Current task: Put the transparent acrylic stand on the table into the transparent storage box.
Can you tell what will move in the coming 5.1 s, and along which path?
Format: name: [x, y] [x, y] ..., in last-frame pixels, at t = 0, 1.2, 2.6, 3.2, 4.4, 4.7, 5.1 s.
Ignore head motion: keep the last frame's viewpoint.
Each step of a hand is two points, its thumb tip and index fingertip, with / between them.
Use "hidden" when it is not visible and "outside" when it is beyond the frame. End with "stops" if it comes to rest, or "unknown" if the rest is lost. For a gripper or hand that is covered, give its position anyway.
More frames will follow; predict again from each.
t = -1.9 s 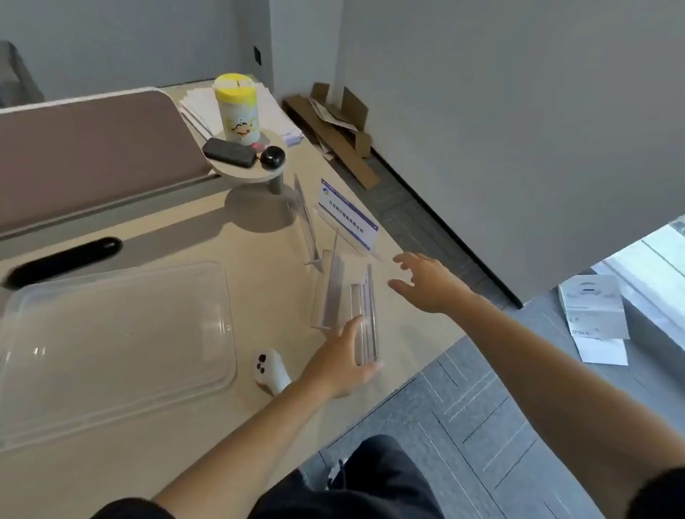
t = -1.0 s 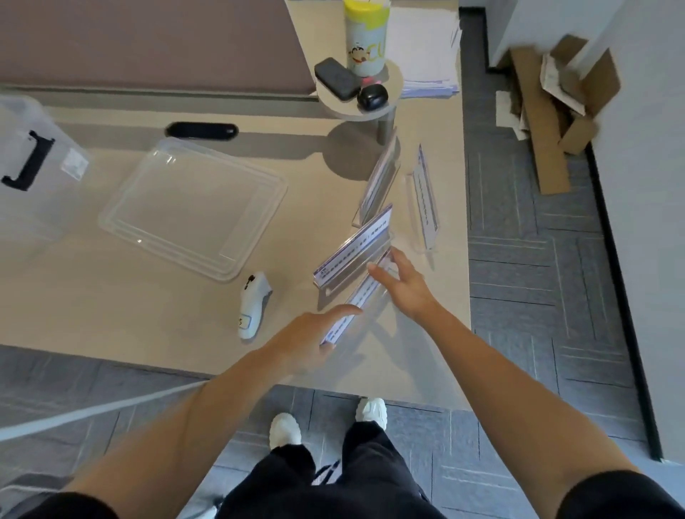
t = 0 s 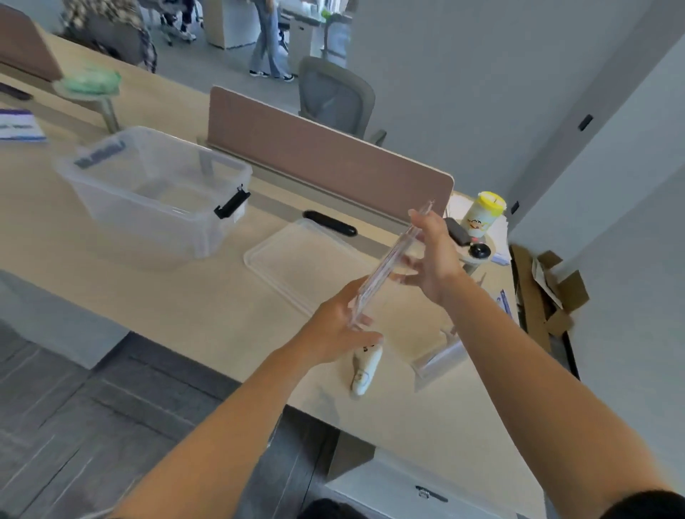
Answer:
acrylic stand with name card: [391, 263] [144, 127] [167, 211] [152, 198] [125, 188] stops
left hand: [384, 334]/[383, 275] [83, 143]/[80, 112] [84, 152]/[98, 145] [83, 152]/[98, 144] [84, 152]/[92, 142] [87, 155]/[93, 147] [112, 146]/[121, 142]
right hand: [408, 216]/[411, 211] [118, 83]/[143, 73] [144, 166]/[161, 165] [114, 187]/[144, 165] [88, 174]/[123, 153] [99, 167]/[131, 153] [160, 159]/[168, 167]

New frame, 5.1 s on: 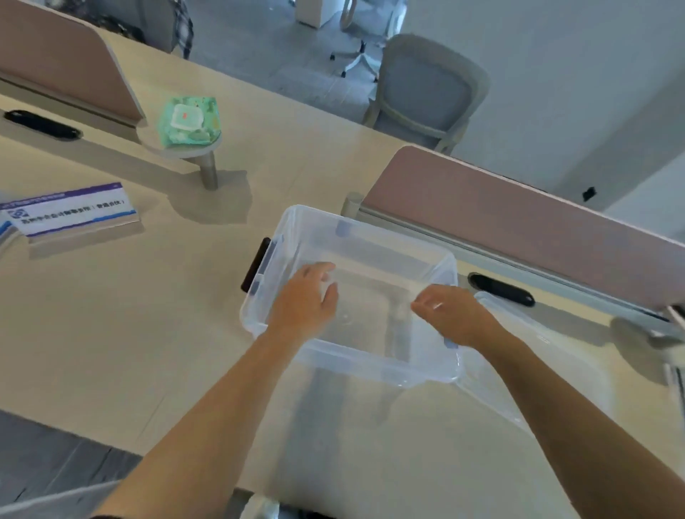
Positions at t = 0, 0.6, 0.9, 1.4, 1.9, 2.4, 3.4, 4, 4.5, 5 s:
acrylic stand with name card: hidden outside outside outside outside outside outside outside outside [613, 339]
left hand: [332, 285]/[333, 269] [555, 399]/[554, 410] outside outside outside outside outside outside outside [595, 417]/[605, 358]
right hand: [411, 304]/[414, 309] [676, 514]/[668, 505] outside outside outside outside outside outside outside [648, 342]/[650, 275]

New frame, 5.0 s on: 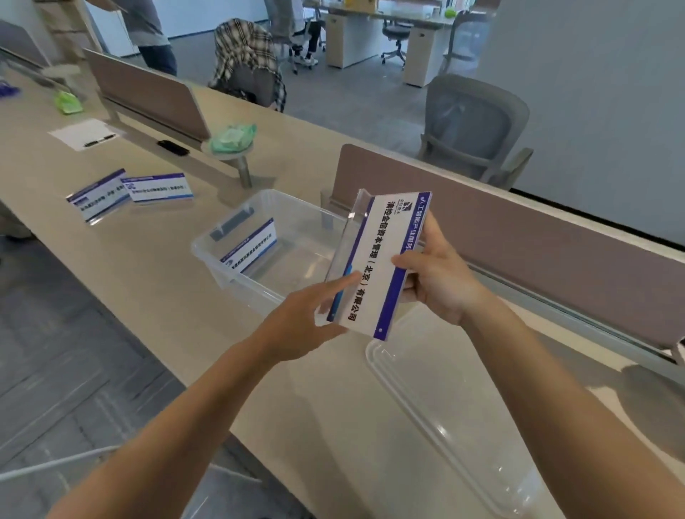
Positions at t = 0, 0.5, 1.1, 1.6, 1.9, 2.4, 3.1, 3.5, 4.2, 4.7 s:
acrylic stand with name card: [380, 262] [323, 227] [297, 222] [276, 245] [277, 262] [271, 258] [267, 253] stops
left hand: [353, 325]/[357, 269] [261, 228]/[264, 213] [244, 225]/[246, 210] [235, 219]/[242, 204] [233, 223]/[242, 201] [235, 221]/[243, 201] [237, 221]/[244, 201] [236, 222]/[244, 200] [237, 223]/[244, 200] [240, 225]/[248, 211]
right hand: [391, 258]/[404, 205] [327, 220]/[346, 186] [292, 210]/[311, 185] [272, 234]/[281, 215] [272, 249]/[283, 234] [251, 249]/[284, 226] [237, 247]/[272, 227] [235, 251]/[270, 228] [237, 249]/[270, 226] [270, 246]/[285, 244]

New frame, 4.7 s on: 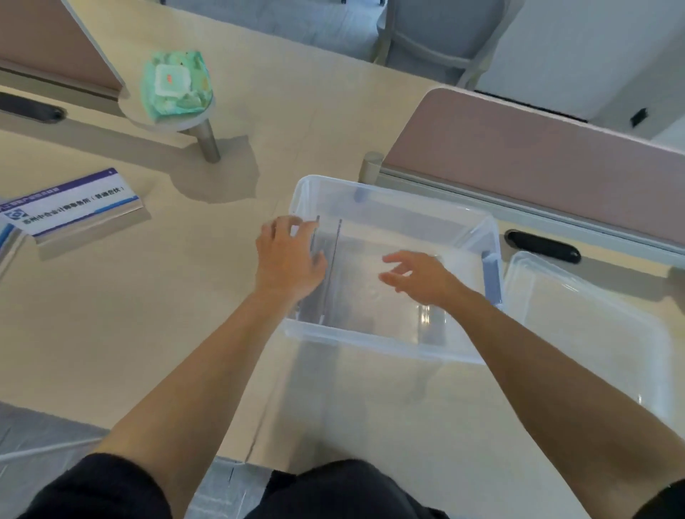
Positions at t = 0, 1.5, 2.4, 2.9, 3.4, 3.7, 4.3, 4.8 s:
left hand: [316, 255]/[312, 227] outside outside outside outside outside outside outside
right hand: [377, 275]/[381, 260] outside outside outside outside outside outside outside

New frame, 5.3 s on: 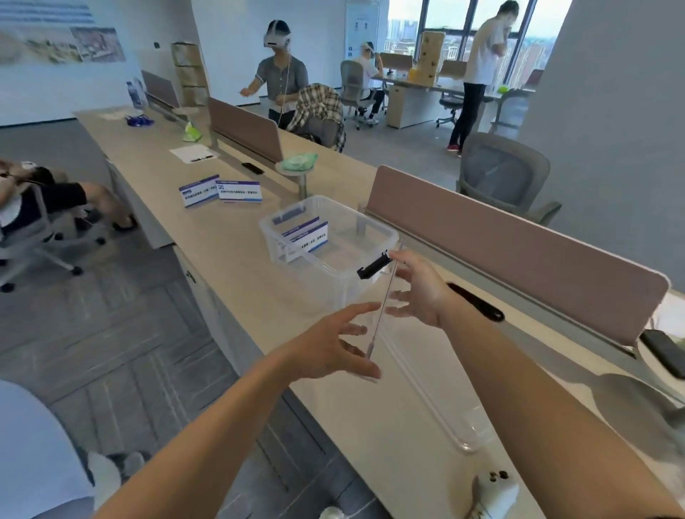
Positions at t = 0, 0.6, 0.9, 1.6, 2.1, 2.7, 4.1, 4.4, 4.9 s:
acrylic stand with name card: [382, 308] [326, 218] [316, 199] [328, 204] [318, 226] [312, 225] stops
left hand: [382, 373]/[381, 302] [319, 271]/[320, 224] [315, 245]/[317, 209] [301, 223]/[311, 205] [297, 220]/[306, 209] [293, 215]/[302, 203] [293, 218]/[302, 206] [292, 231]/[307, 232] [293, 236]/[305, 238]
right hand: [386, 253]/[381, 262] [329, 208]/[331, 193] [324, 199]/[344, 169] [338, 209]/[352, 200] [326, 237]/[342, 226] [311, 240]/[334, 228] [300, 235]/[324, 224] [304, 233]/[325, 225] [306, 233]/[326, 226]

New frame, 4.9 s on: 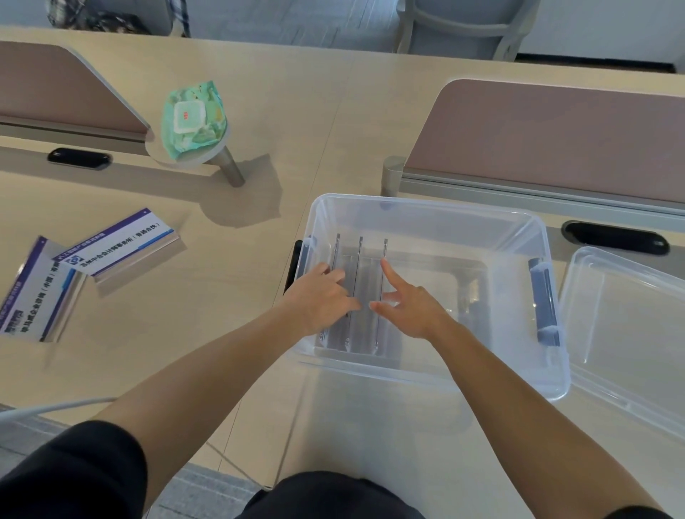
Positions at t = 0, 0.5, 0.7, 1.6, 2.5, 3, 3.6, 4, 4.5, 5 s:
left hand: [343, 312]/[362, 300] [343, 310]/[360, 296] [343, 310]/[359, 296] [344, 314]/[359, 300] [560, 376]/[572, 366] outside outside outside outside outside
right hand: [369, 299]/[384, 257] [369, 299]/[383, 256] [370, 299]/[383, 256] [369, 299]/[384, 256] outside outside outside outside outside outside

